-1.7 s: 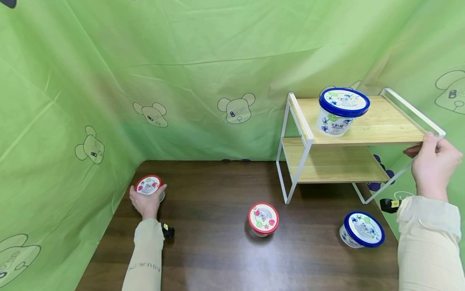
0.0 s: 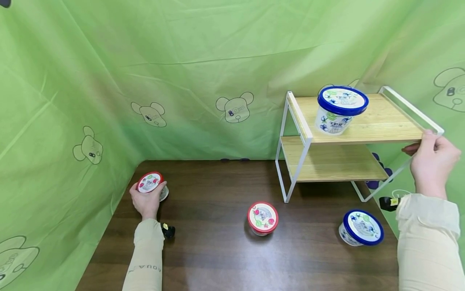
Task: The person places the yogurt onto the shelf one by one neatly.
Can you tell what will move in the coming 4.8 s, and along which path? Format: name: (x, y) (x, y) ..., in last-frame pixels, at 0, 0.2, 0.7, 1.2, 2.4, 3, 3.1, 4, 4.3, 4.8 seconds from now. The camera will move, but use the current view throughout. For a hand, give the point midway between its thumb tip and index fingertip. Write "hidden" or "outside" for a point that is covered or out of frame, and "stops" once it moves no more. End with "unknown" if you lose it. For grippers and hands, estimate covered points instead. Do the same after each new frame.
red-lidded yogurt tub: (153, 186) (154, 185) (158, 182) (161, 178) (175, 172) (182, 170) (184, 170) (200, 166) (209, 167) (218, 168)
left hand: (154, 184) (155, 183) (158, 179) (162, 174) (175, 167) (183, 165) (185, 164) (203, 162) (213, 161) (224, 163)

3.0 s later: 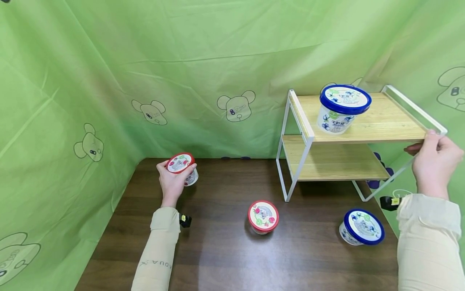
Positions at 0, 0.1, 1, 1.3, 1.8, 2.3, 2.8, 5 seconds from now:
red-lidded yogurt tub: (183, 168) (185, 168) (201, 165) (209, 166) (219, 167) (225, 167) (233, 170) (273, 185)
left hand: (184, 163) (186, 162) (204, 160) (214, 159) (225, 161) (232, 162) (240, 165) (282, 183)

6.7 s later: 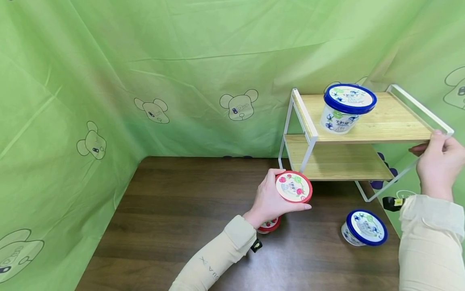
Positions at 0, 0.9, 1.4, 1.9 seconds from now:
red-lidded yogurt tub: (293, 191) (304, 190) (311, 190) (322, 192)
left hand: (302, 188) (314, 186) (321, 186) (332, 189)

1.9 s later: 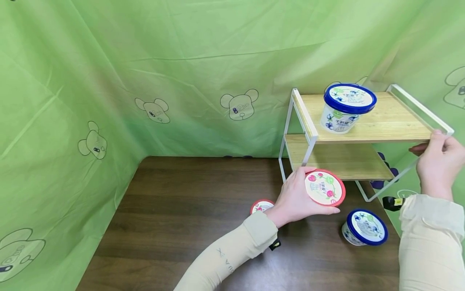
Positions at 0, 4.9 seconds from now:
red-lidded yogurt tub: (323, 192) (325, 158)
left hand: (332, 189) (343, 165)

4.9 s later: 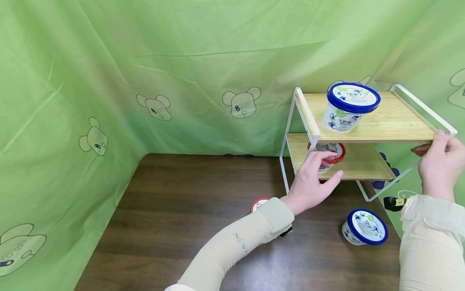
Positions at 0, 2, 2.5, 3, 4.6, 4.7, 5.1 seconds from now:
left hand: (346, 164) (326, 141) stops

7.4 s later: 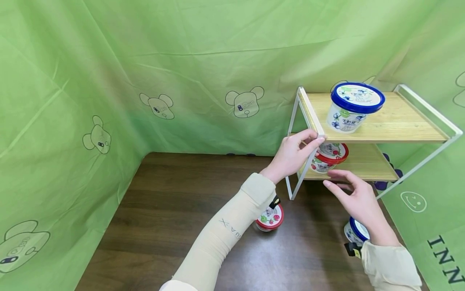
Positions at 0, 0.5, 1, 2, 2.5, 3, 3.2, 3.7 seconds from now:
right hand: (333, 178) (317, 186) (300, 196) (283, 205) (275, 211) (270, 216) stops

